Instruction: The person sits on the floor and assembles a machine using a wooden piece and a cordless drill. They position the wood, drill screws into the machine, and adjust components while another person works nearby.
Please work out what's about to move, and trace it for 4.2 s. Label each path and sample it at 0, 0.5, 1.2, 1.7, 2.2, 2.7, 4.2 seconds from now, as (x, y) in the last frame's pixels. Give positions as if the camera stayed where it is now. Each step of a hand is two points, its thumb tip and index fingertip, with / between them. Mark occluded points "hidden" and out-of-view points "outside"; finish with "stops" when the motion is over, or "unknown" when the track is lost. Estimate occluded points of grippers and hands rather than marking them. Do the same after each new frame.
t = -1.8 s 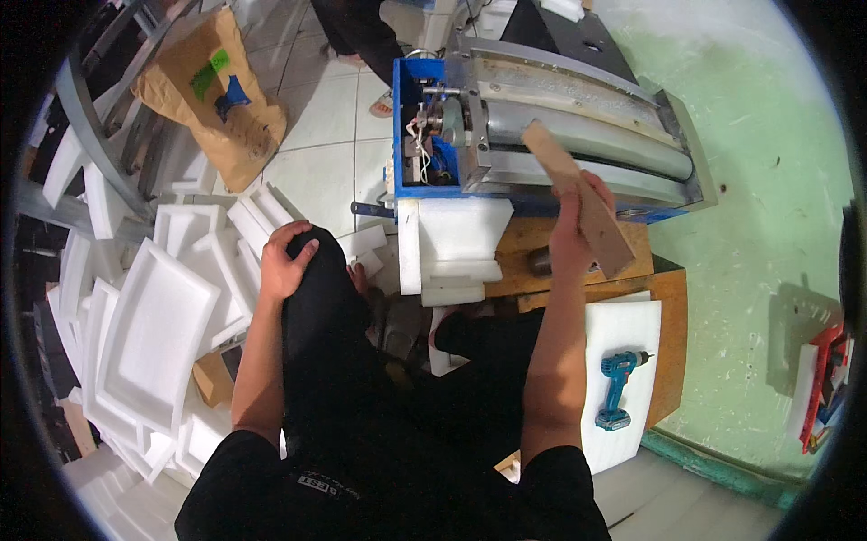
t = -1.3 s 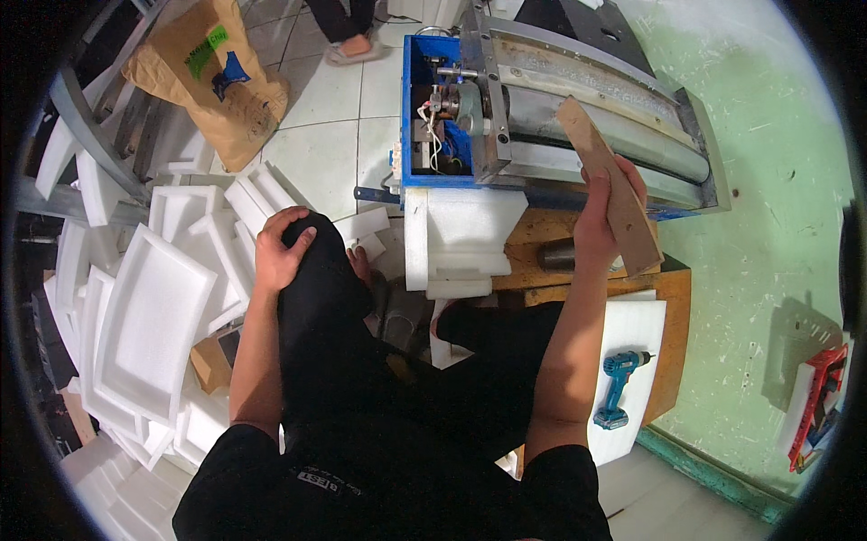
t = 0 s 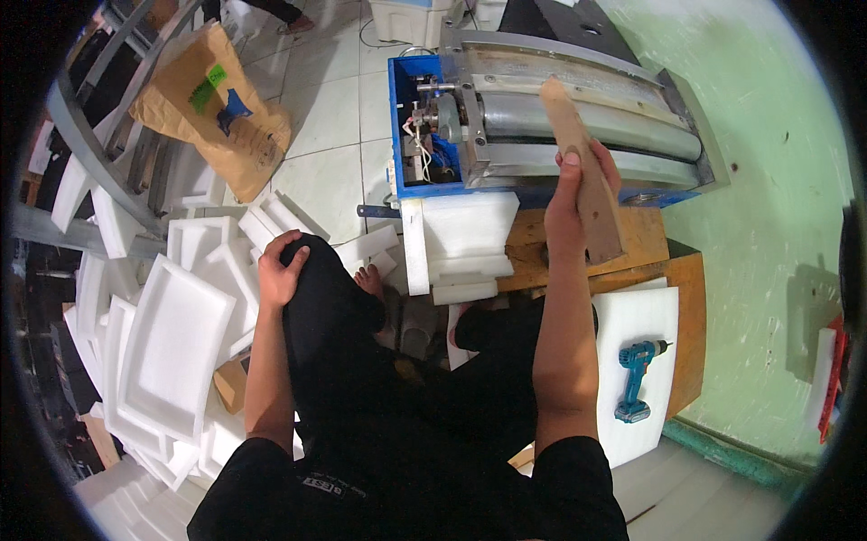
flat brown wooden strip: (585, 168) (562, 175) (579, 176) (635, 184) (627, 189) (626, 189) (620, 199)
right hand: (571, 158)/(588, 145) (546, 162)/(560, 146) (568, 167)/(587, 153) (627, 185)/(645, 175) (611, 183)/(637, 178) (611, 189)/(633, 180) (603, 201)/(635, 185)

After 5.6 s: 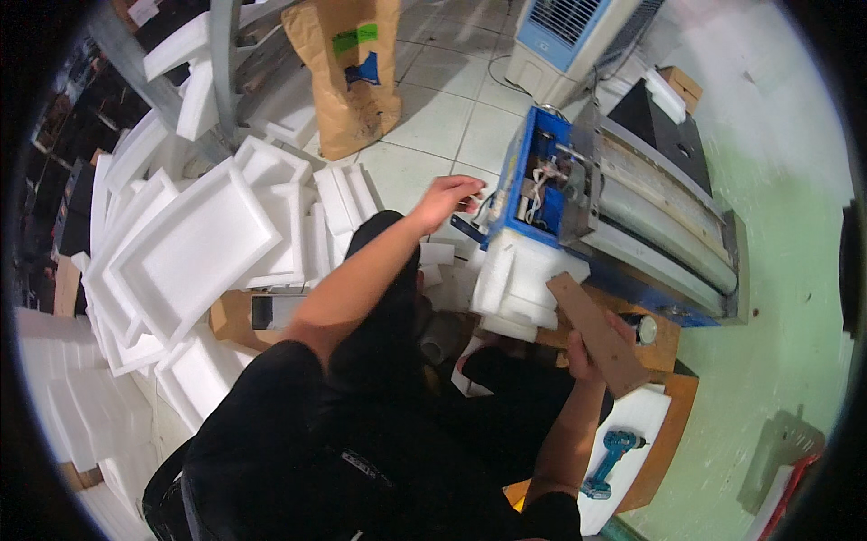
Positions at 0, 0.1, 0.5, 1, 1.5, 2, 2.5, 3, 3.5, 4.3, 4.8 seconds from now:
flat brown wooden strip: (599, 333) (590, 338) (585, 320) (579, 325) (573, 326) (570, 325) (571, 325) (568, 325) (569, 328) (577, 327) (592, 317)
left hand: (473, 188)/(479, 192) (486, 182)/(492, 186) (493, 190)/(493, 193) (489, 187)/(487, 191) (490, 180)/(486, 186) (490, 180)/(485, 186) (491, 177)/(486, 187) (491, 175)/(484, 184) (489, 164)/(478, 181) (450, 198)/(448, 201) (449, 378)/(437, 365)
right hand: (570, 335)/(607, 317) (566, 337)/(602, 326) (566, 324)/(583, 310) (555, 326)/(592, 315) (548, 325)/(585, 313) (544, 323)/(580, 310) (546, 324)/(579, 310) (544, 325)/(577, 310) (543, 325)/(577, 308) (555, 322)/(586, 308) (575, 314)/(600, 305)

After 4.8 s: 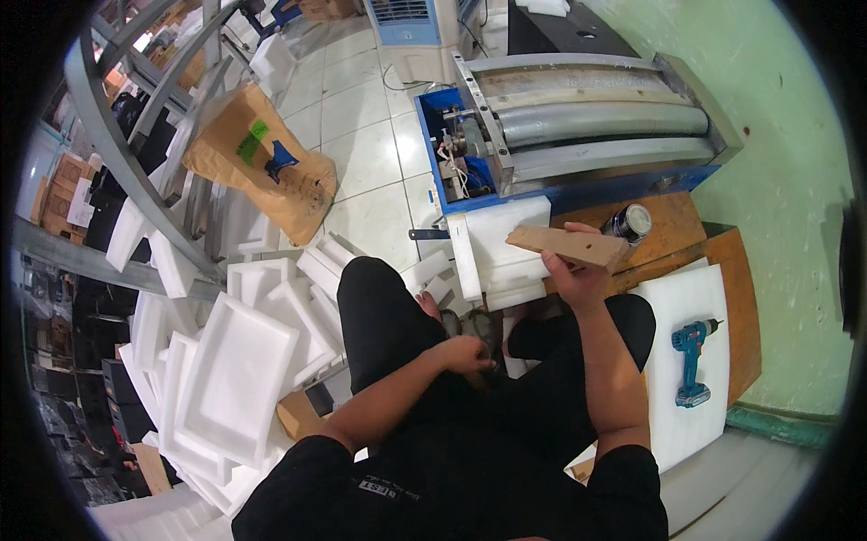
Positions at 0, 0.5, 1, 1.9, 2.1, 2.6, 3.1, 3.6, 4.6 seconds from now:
flat brown wooden strip: (566, 245) (546, 231) (400, 276) (382, 261) (389, 256) (394, 256) (395, 255) (396, 255) (408, 213)
left hand: (491, 370)/(476, 364) (491, 362)/(485, 351) (370, 281)/(404, 278) (377, 266)/(395, 257) (390, 264)/(402, 251) (393, 262)/(406, 254) (394, 262)/(407, 251) (395, 260)/(409, 251) (440, 248)/(427, 235)
right hand: (548, 252)/(567, 229) (546, 255)/(560, 216) (420, 303)/(393, 282) (420, 319)/(397, 297) (432, 309)/(418, 285) (439, 305)/(433, 285) (440, 303)/(435, 286) (438, 303)/(436, 287) (447, 271)/(444, 241)

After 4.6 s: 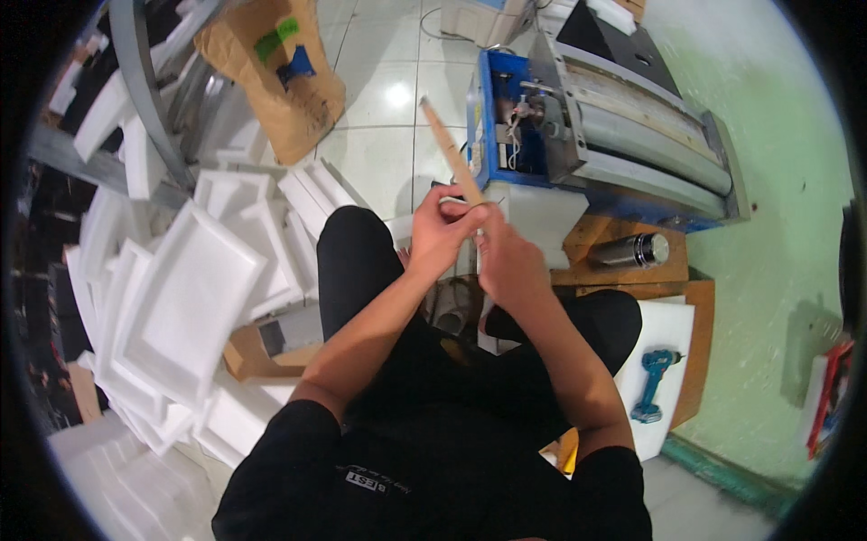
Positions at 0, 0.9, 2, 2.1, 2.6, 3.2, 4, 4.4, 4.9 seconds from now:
flat brown wooden strip: (458, 165) (534, 76) hidden hidden hidden (547, 82) (539, 82) (549, 80) (511, 70)
left hand: (482, 212)/(466, 194) (543, 28)/(547, 24) (545, 61)/(554, 62) (545, 60)/(553, 61) (545, 58)/(550, 61) (477, 27)/(478, 19) (482, 35)/(484, 23) (433, 10)/(440, 8) (561, 106)/(578, 55)
right hand: (485, 239)/(491, 207) (546, 72)/(545, 56) (552, 89)/(559, 97) (553, 89)/(557, 97) (553, 88)/(568, 103) (561, 79)/(557, 73) (557, 83)/(550, 71) (570, 84)/(563, 71) (566, 90)/(558, 85)

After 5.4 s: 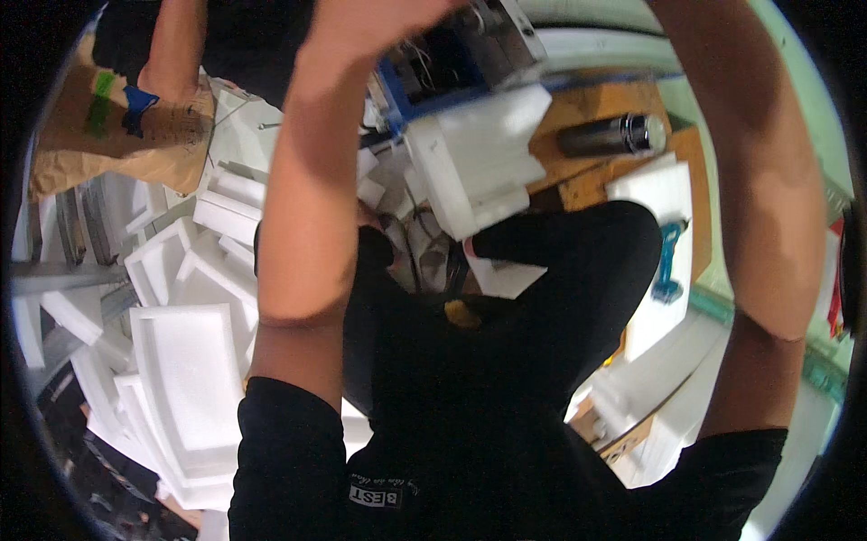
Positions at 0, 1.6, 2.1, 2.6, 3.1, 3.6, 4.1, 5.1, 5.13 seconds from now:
flat brown wooden strip: hidden hidden hidden (616, 33) (497, 207) (559, 105) outside outside outside

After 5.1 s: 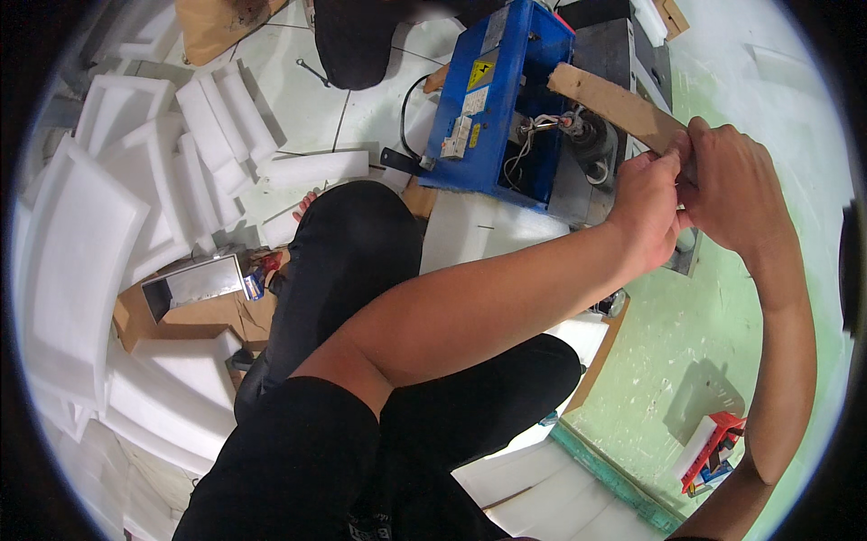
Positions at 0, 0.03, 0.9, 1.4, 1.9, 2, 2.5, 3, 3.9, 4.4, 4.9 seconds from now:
flat brown wooden strip: (634, 118) (634, 118) (630, 114) (637, 107) (759, 312) (701, 395) (616, 320) (701, 326) (565, 411) stops
left hand: (675, 131)/(694, 143) (675, 131)/(694, 143) (668, 140)/(692, 144) (684, 132)/(706, 143) (691, 395)/(675, 369) (632, 413)/(620, 382) (465, 403)/(457, 378) (446, 369)/(452, 351) (418, 365)/(414, 343) stops
right hand: (688, 196)/(698, 155) (688, 197)/(698, 156) (686, 187)/(697, 154) (693, 188)/(706, 155) (676, 378)/(698, 356) (625, 418)/(644, 397) (586, 382)/(590, 363) (667, 354)/(670, 338) (542, 429)/(536, 417) stops

